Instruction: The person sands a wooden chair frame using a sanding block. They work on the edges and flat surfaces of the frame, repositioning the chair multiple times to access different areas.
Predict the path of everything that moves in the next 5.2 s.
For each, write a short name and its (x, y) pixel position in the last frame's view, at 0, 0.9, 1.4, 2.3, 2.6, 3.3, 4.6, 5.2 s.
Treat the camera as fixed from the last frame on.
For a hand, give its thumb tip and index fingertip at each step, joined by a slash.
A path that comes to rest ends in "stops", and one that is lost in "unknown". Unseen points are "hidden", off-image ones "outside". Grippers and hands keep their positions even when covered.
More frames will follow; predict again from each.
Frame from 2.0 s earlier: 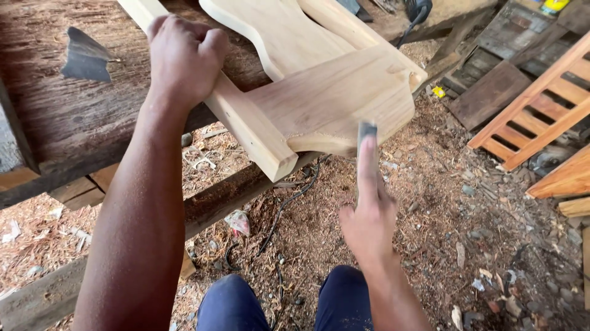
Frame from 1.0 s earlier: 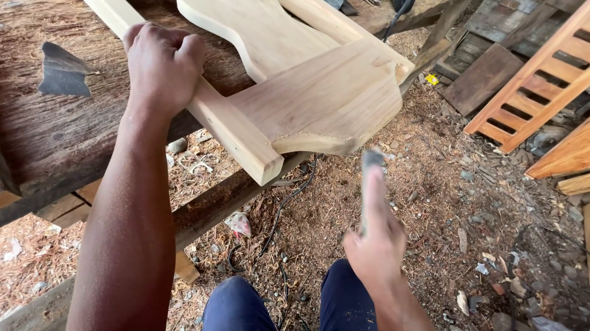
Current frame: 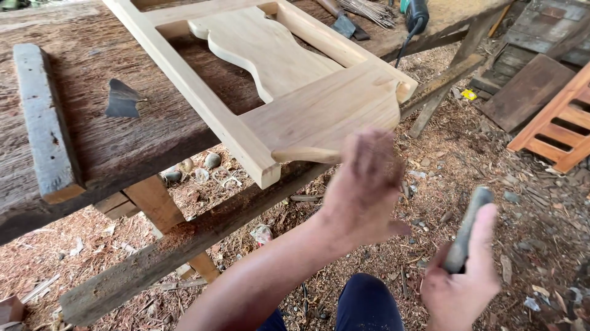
rolled grey sandpaper block: (467, 230) (338, 126) (363, 129) (325, 130) (315, 134) (354, 163) (351, 153) (343, 166)
left hand: (418, 242)/(404, 163) (255, 94)/(253, 115) (239, 96)/(246, 117) (239, 96)/(247, 116) (238, 96)/(252, 113) (239, 94)/(249, 117) (243, 89)/(257, 106) (242, 91)/(253, 114)
right hand: (451, 254)/(492, 211) (349, 182)/(335, 110) (358, 180)/(366, 117) (335, 184)/(317, 128) (326, 179)/(304, 130) (351, 199)/(348, 137) (350, 188)/(349, 138) (333, 185)/(341, 157)

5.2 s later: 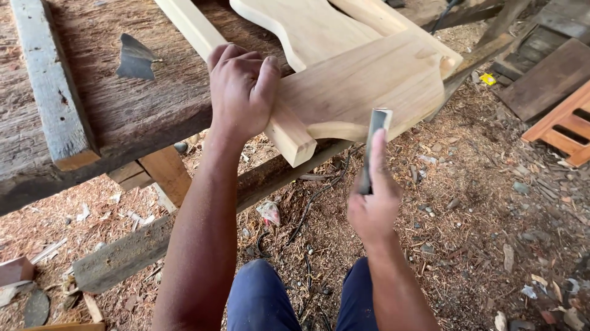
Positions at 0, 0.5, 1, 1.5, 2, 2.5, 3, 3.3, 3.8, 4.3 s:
rolled grey sandpaper block: (373, 149) (353, 137) (326, 129) (318, 116) (327, 147) (320, 137) (321, 134) (322, 133) (321, 156) (294, 167)
left hand: (270, 56)/(278, 84) (273, 58)/(279, 87) (273, 56)/(266, 93) (274, 57)/(267, 94) (272, 57)/(267, 95) (277, 65)/(268, 101) (271, 60)/(270, 95) (265, 57)/(267, 98) (273, 57)/(275, 96) (263, 55)/(281, 80)
right hand: (359, 168)/(375, 138) (341, 166)/(353, 136) (329, 161)/(326, 124) (327, 152)/(322, 127) (328, 158)/(332, 144) (313, 164)/(330, 138) (320, 181)/(332, 129) (318, 155)/(335, 128) (305, 199)/(320, 143) (291, 190)/(289, 168)

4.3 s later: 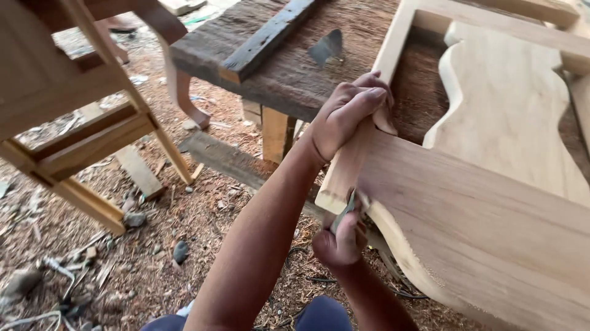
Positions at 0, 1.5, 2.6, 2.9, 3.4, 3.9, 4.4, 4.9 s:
rolled grey sandpaper block: (348, 211) (353, 226) (362, 206) (364, 200) (355, 185) (358, 192) (367, 170) (348, 213)
left hand: (381, 90)/(388, 126) (396, 110)/(411, 113) (407, 121)/(400, 122) (420, 137)/(435, 131) (403, 121)/(414, 137) (394, 123)/(406, 142) (390, 124)/(402, 137) (387, 120)/(389, 141)
right hand: (326, 224)/(342, 207) (352, 264)/(348, 210) (316, 258)/(324, 182) (343, 258)/(359, 191) (347, 231)/(349, 164) (334, 249)/(349, 185) (345, 242)/(353, 164) (329, 254)/(336, 198)

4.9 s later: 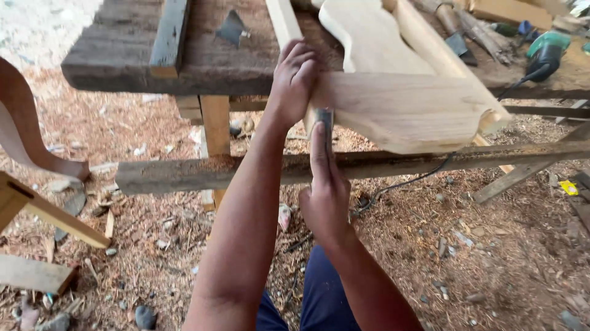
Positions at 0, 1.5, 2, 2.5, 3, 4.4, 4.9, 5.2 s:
rolled grey sandpaper block: (324, 136) (330, 97) (335, 129) (324, 93) (323, 121) (327, 115) (347, 132) (330, 106)
left hand: (315, 61)/(319, 80) (313, 61)/(320, 75) (313, 60)/(318, 77) (316, 60)/(329, 71) (307, 59)/(324, 79) (308, 48)/(328, 68) (307, 48)/(318, 72) (301, 48)/(321, 70)
right hand: (320, 181)/(317, 123) (331, 162)/(324, 103) (332, 166)/(330, 122) (339, 154)/(320, 82) (341, 180)/(313, 114) (323, 168)/(317, 107) (347, 176)/(341, 113) (341, 164)/(318, 101)

